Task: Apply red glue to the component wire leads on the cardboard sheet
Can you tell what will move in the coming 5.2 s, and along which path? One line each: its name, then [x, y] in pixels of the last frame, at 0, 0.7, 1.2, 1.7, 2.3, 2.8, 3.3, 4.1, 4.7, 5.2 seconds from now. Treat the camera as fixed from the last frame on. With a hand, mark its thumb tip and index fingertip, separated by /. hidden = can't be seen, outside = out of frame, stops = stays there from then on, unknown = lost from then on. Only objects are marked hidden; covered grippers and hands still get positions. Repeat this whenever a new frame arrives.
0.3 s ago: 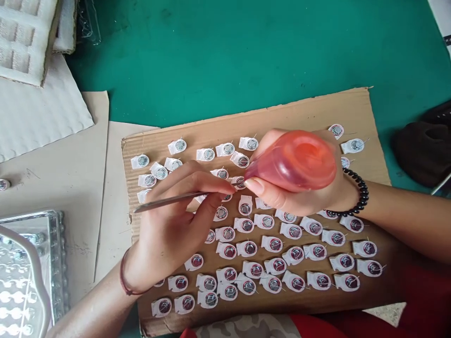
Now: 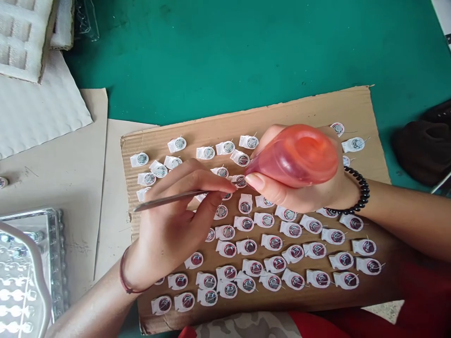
red glue squeeze bottle: [293, 157] [296, 154] [300, 146] [302, 144] hidden [375, 4] [320, 57] [295, 113] [298, 112] [300, 115]
metal tweezers: [180, 197] [176, 197] [170, 197] [169, 197] [157, 211] [246, 235] [250, 234] [256, 231] stops
left hand: [220, 189]/[230, 190] [223, 189]/[231, 190] [221, 189]/[233, 189] [222, 190]/[232, 190] [215, 188]/[230, 186] [252, 212]/[260, 210] [252, 212]/[255, 209] [253, 214]/[257, 208] [255, 215]/[259, 208] [256, 212]/[259, 207]
right hand: [248, 190]/[252, 168] [246, 181]/[254, 165] [248, 184]/[259, 163] [249, 179]/[259, 166] unknown

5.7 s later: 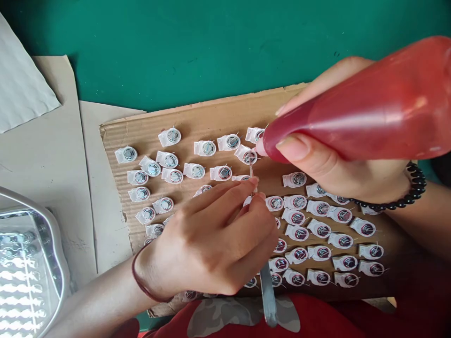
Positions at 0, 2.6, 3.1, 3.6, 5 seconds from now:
metal tweezers: [262, 249] [156, 181] [153, 184] [148, 184] [158, 176]
left hand: [265, 225]/[269, 221] [211, 166]/[241, 182] [211, 168]/[241, 183] [212, 168]/[240, 184] [221, 166]/[240, 180]

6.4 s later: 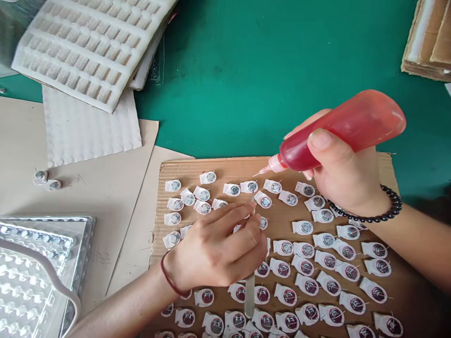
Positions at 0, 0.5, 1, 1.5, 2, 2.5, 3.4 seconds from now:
red glue squeeze bottle: [340, 131] [329, 142] [303, 164] [299, 171] [299, 171] [301, 169] [306, 173]
metal tweezers: [251, 258] [250, 259] [255, 257] [262, 259] [262, 261] [262, 261] [258, 260]
right hand: [309, 137]/[298, 158] [298, 150]/[293, 168] [267, 184]/[273, 177] [263, 192]/[272, 184] [266, 188]/[270, 183] [265, 187]/[270, 182] [262, 189]/[268, 170]

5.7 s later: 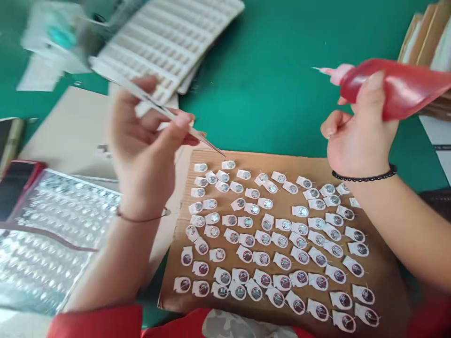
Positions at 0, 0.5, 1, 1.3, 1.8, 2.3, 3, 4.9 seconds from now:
red glue squeeze bottle: [391, 87] [369, 119] [342, 134] stops
metal tweezers: [166, 112] [165, 159] [161, 167] stops
left hand: [191, 131]/[176, 88] [162, 170]/[157, 162] [253, 189]/[245, 177] [259, 185]/[252, 179] [256, 179]/[252, 178] stops
right hand: [371, 82]/[356, 81] [373, 112]/[385, 95] [358, 154]/[352, 135] [269, 179]/[270, 183] [270, 173]/[274, 177] [271, 175]/[269, 175] [271, 176]/[269, 176] outside

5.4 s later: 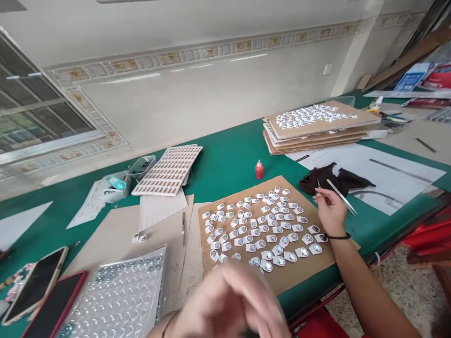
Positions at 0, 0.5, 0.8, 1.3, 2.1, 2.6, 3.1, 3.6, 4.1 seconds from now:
red glue squeeze bottle: [259, 170] [259, 170] [259, 170] [259, 170] [259, 170] [259, 170] [258, 171] [250, 194] [244, 225]
small white component with wire leads: hidden hidden hidden [250, 197] [263, 210] [244, 201] [210, 227] [217, 233] [226, 239]
left hand: [241, 288]/[258, 254] [241, 198]/[237, 195] [242, 196]/[238, 195] [250, 195]/[253, 193] [261, 209]/[262, 203] [242, 200]/[244, 195] [205, 223]/[211, 219] [211, 231]/[216, 228] [225, 239]/[225, 233]
right hand: [317, 194]/[316, 191] [318, 194]/[316, 193] [317, 194]/[315, 192] [290, 197]/[285, 190] [273, 199]/[265, 193] [279, 165]/[277, 164] [255, 167]/[255, 167] [241, 196]/[241, 191] [228, 234]/[236, 218]

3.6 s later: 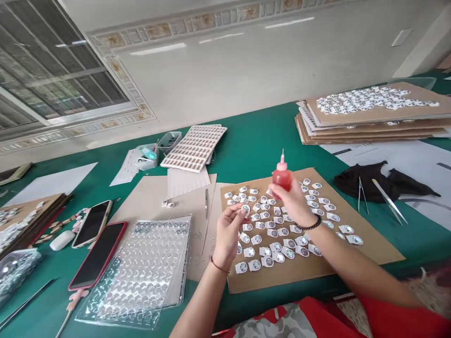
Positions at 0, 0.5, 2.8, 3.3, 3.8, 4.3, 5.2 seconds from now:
red glue squeeze bottle: [281, 178] [272, 207] hidden [304, 209] [299, 209] stops
small white component with wire leads: [245, 210] [254, 218] [257, 222] [260, 223] stops
left hand: [240, 207]/[243, 205] [253, 217]/[251, 212] [258, 220]/[254, 219] [261, 221]/[257, 221] stops
right hand: [274, 179]/[272, 174] [256, 213]/[266, 200] unknown

